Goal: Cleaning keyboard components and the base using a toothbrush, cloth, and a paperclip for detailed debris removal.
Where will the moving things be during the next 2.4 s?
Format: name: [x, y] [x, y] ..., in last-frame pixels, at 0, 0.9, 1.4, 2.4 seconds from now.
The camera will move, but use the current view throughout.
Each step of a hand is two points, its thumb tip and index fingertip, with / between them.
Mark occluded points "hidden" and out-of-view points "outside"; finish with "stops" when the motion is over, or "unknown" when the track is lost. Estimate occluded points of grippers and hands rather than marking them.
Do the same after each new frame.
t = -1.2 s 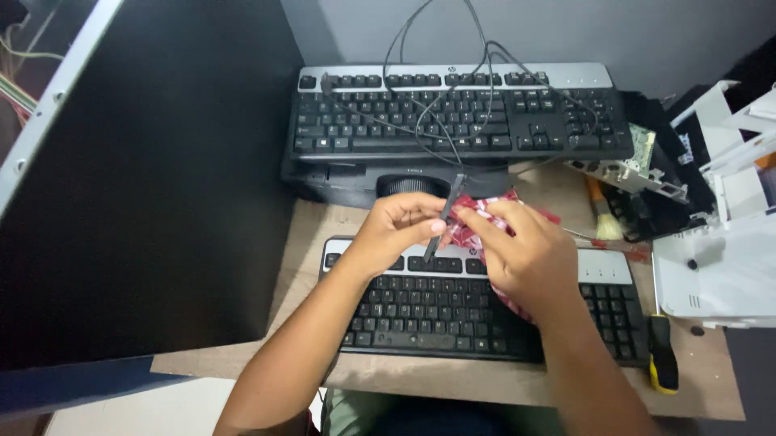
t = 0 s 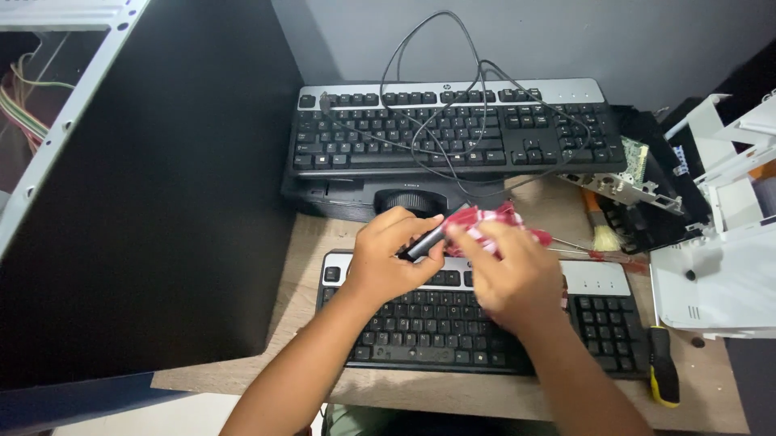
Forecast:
black spacebar keycap: [424, 243] [439, 237] [408, 214] [403, 207]
red and white checked cloth: [491, 226] [477, 266] [532, 230] hidden
left hand: [441, 240]/[442, 224] [447, 239]/[448, 225] [417, 218]/[408, 209] [415, 209]/[405, 202]
right hand: [481, 249]/[456, 232] [477, 234]/[489, 223] [592, 191]/[609, 181] unknown

